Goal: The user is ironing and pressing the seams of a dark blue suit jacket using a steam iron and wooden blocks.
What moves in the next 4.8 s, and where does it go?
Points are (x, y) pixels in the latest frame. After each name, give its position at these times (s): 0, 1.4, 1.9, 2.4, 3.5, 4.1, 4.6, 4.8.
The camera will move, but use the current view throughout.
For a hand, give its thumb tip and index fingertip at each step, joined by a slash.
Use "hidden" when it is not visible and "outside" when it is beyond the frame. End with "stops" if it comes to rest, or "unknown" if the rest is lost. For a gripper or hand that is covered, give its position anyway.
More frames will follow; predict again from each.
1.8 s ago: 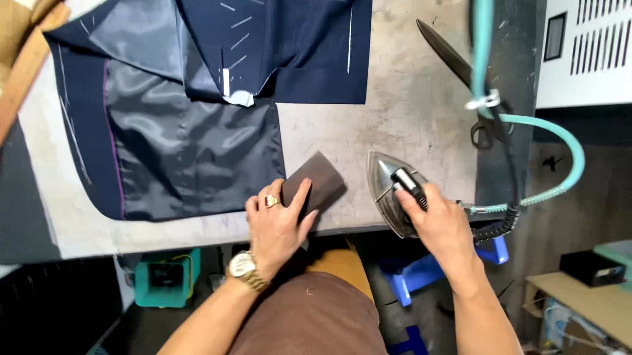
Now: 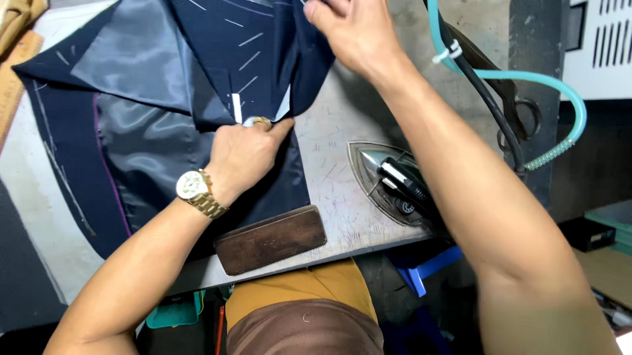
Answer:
steam iron: (397, 185) (346, 181) (345, 176) (327, 161) (322, 155) (322, 155) (350, 178) (385, 176)
dark blue suit jacket: (183, 118) (200, 127) (188, 128) (187, 122) stops
left hand: (269, 135)/(291, 119) (293, 124)/(286, 123) (291, 120)/(284, 116) (291, 120)/(285, 116) (286, 120)/(279, 116) stops

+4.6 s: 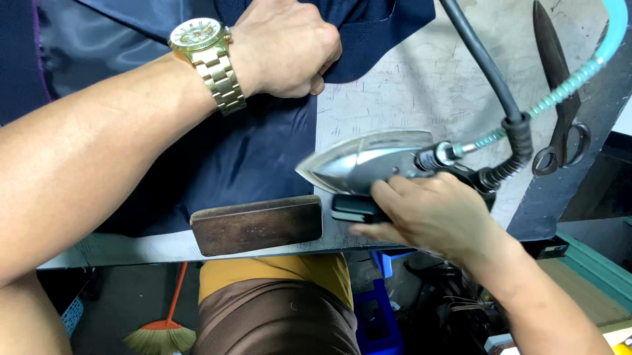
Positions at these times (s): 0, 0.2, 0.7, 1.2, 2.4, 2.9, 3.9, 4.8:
steam iron: (383, 177) (423, 179) (362, 159) (363, 159) (345, 156) (467, 165) stops
flat brown wooden block: hidden hidden hidden hidden hidden hidden outside (336, 144)
left hand: (315, 85)/(305, 71) (316, 84)/(307, 69) (323, 81)/(306, 72) (308, 96)/(312, 95) (295, 88)/(325, 92) (287, 85)/(322, 94) (300, 72)/(295, 79) (295, 77)/(307, 84)
right hand: (350, 234)/(398, 206) (401, 227)/(429, 208) (331, 200)/(382, 190) (331, 201)/(388, 192) (306, 199)/(371, 190) (398, 193)/(404, 198) outside (310, 166)/(308, 138)

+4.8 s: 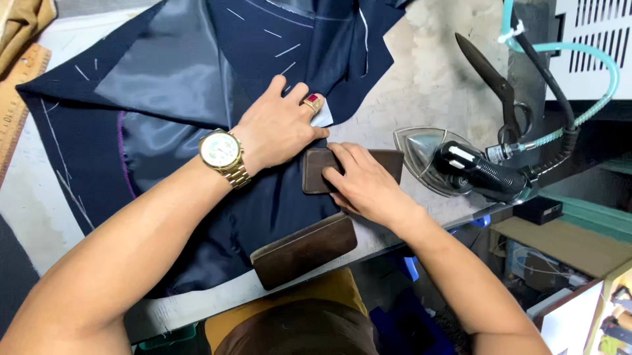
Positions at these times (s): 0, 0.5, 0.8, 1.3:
thick dark brown wooden block: (304, 250) (317, 249) (308, 266) (237, 299)
left hand: (312, 131)/(319, 133) (318, 240)/(327, 220) (323, 281)/(322, 261) (336, 264)/(334, 251)
right hand: (334, 193)/(329, 172) (330, 181)/(328, 159) (362, 237)/(356, 227) (356, 260)/(350, 253)

